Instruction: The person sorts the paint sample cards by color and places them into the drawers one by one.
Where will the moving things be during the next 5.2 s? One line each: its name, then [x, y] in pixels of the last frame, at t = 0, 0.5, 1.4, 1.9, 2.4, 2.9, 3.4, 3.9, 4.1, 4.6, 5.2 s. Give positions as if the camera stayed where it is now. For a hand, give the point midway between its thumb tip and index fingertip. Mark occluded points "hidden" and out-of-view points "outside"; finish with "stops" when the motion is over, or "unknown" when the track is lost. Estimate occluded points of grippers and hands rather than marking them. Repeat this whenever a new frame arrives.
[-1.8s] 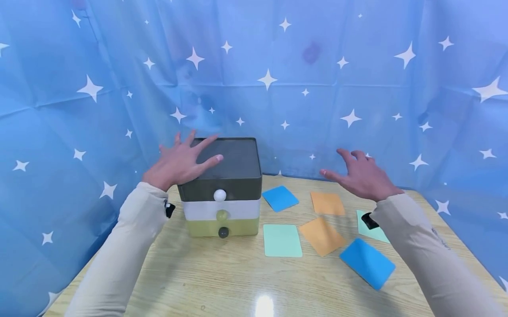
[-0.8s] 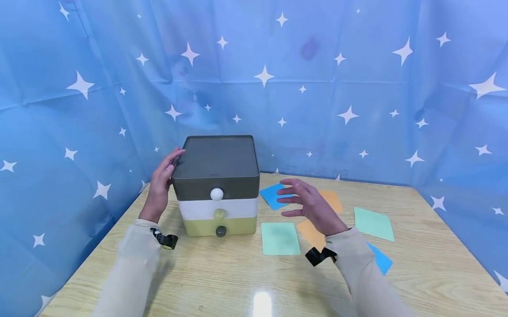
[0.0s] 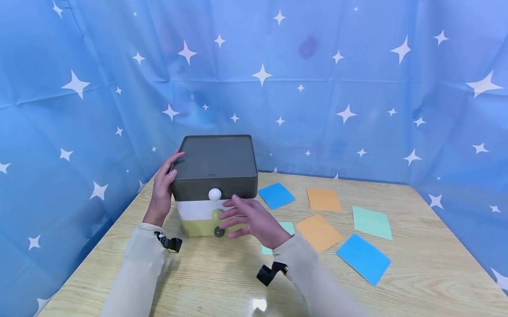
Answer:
dark gray drawer with white knob: [214, 188] [214, 188] [212, 210] [212, 215] stops
mint green paint card: [279, 237] [279, 237] [279, 237] [279, 237] [279, 237] [279, 237] [280, 233] [280, 233] [279, 233] [278, 233] [279, 219]
right hand: [233, 202] [216, 197] [213, 231] [212, 244] [249, 286] [280, 240] [274, 237] [271, 239] [270, 239] [271, 238] [278, 222]

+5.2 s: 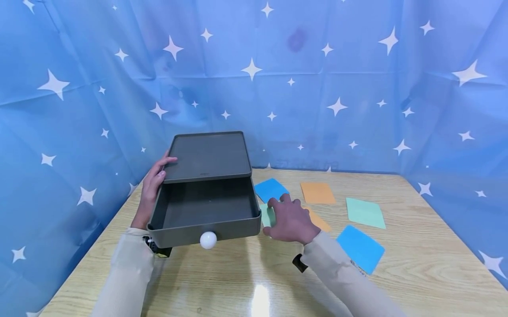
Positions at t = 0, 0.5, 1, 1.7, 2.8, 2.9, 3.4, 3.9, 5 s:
mint green paint card: [275, 216] [281, 197] [270, 187] [234, 202] [211, 207] stops
right hand: [273, 219] [284, 201] [273, 192] [236, 211] [227, 201] [228, 200] [263, 175] [333, 163] [362, 208]

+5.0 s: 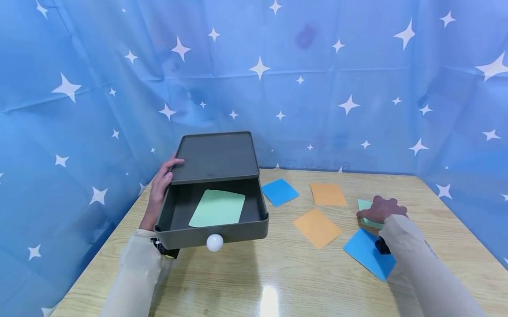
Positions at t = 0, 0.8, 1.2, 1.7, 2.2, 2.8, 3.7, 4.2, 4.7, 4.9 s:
mint green paint card: [376, 215] [376, 214] [371, 206] [360, 199] [348, 189] [335, 186] [325, 181] [316, 182] [312, 183] [309, 183]
right hand: [375, 211] [378, 210] [372, 200] [362, 194] [351, 187] [337, 185] [327, 184] [320, 188] [316, 190] [312, 191]

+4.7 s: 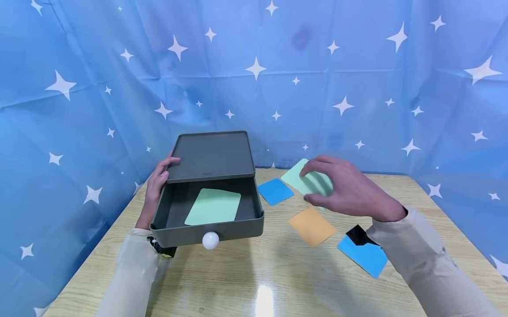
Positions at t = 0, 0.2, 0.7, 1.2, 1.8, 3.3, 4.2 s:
mint green paint card: [306, 180] [304, 181] [291, 187] [266, 196] [240, 202] [215, 205] [214, 195]
right hand: [311, 189] [306, 189] [293, 195] [270, 208] [244, 213] [220, 217] [211, 262]

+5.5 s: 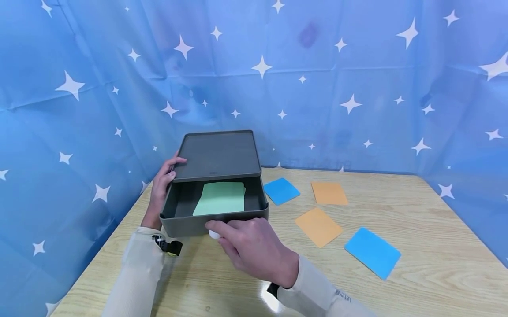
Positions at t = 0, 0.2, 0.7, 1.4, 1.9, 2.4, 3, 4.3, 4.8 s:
dark gray drawer with white knob: [214, 211] [215, 208] [214, 203] [215, 194] [216, 189] stops
white drawer with green knob: hidden hidden hidden [219, 210] [219, 210] [219, 210] [220, 209] [219, 227] [218, 230]
right hand: [221, 234] [220, 230] [220, 220] [220, 206] [222, 199] [220, 207] [226, 219] [227, 250] [224, 255]

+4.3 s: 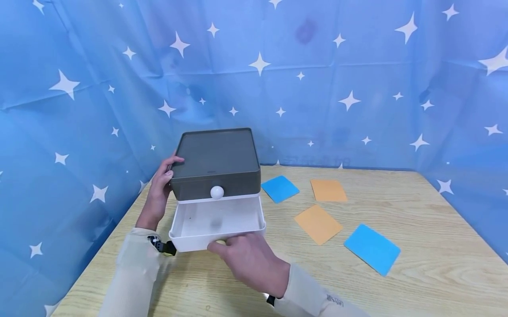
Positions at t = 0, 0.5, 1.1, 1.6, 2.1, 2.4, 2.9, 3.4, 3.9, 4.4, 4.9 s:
orange paint card: [318, 225] [318, 225] [318, 225] [315, 224] [315, 229] [318, 230] [309, 221] [293, 212] [271, 216] [241, 225] [226, 223]
right hand: [226, 249] [223, 254] [299, 261] [312, 226] [312, 230] [314, 225] [308, 216] [293, 216] [270, 225] [243, 231] [229, 230]

